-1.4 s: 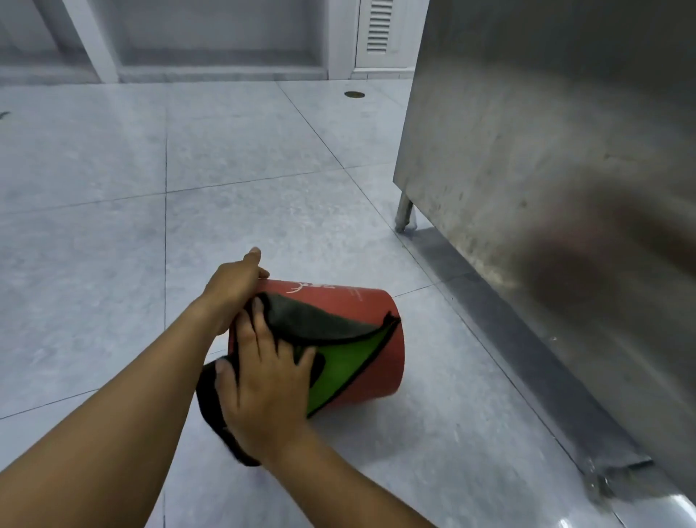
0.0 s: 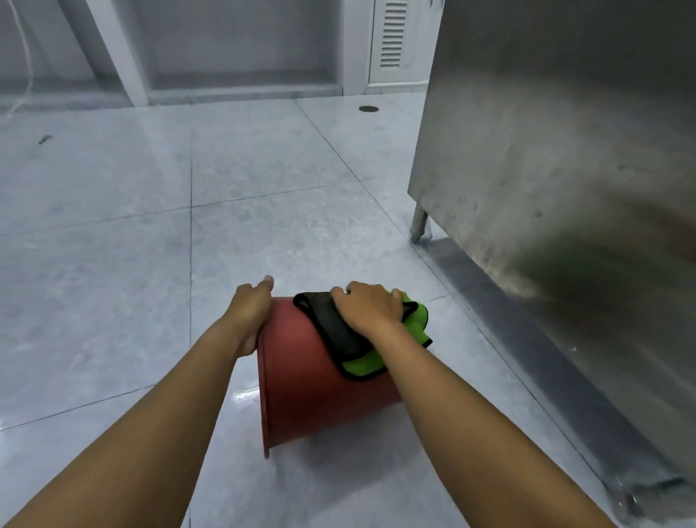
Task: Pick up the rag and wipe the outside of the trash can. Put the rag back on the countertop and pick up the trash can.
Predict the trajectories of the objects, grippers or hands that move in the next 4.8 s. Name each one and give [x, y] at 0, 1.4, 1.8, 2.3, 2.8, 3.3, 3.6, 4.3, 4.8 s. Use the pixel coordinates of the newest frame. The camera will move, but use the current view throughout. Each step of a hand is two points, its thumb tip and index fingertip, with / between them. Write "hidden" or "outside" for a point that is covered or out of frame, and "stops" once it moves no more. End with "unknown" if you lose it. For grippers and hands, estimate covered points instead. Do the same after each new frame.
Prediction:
red plastic trash can: [326, 368] [310, 317] [318, 319] [322, 313] stops
dark gray and green rag: [361, 330] [431, 296] [419, 292] [407, 245] [326, 217] [352, 105] outside hidden hidden
left hand: [270, 277]/[263, 291] [373, 311]/[373, 299] [385, 327]/[385, 313] [367, 214]/[346, 177] [310, 138]/[321, 149] [301, 38]/[311, 48] outside unknown
right hand: [340, 288]/[348, 305] [450, 218]/[448, 233] [427, 215]/[425, 228] [393, 164]/[398, 192] [318, 126]/[316, 157] [342, 68]/[352, 51] outside unknown

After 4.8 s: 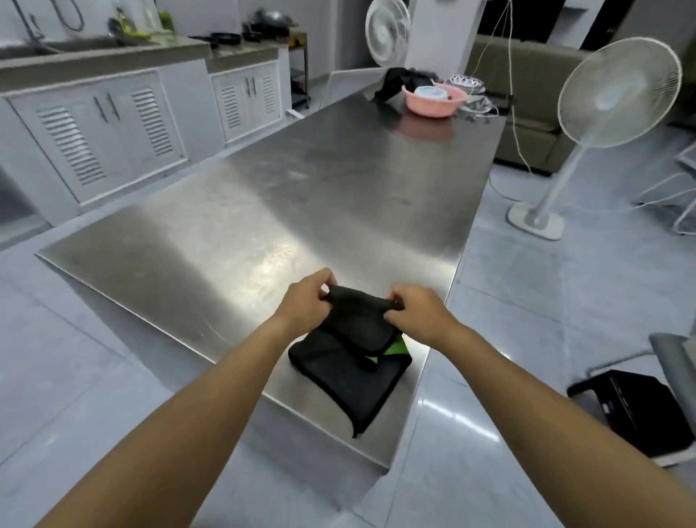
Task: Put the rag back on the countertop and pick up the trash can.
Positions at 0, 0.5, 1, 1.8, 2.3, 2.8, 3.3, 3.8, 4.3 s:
dark gray and green rag: [353, 351] [329, 365] [341, 365] [310, 368] hidden hidden hidden hidden hidden
left hand: [318, 304]/[334, 298] [281, 345]/[308, 348] [284, 371]/[308, 339] outside outside outside outside outside outside
right hand: [393, 314]/[391, 313] [347, 401]/[345, 393] [338, 404]/[343, 397] [122, 524]/[131, 472] outside/[181, 506] outside outside outside outside

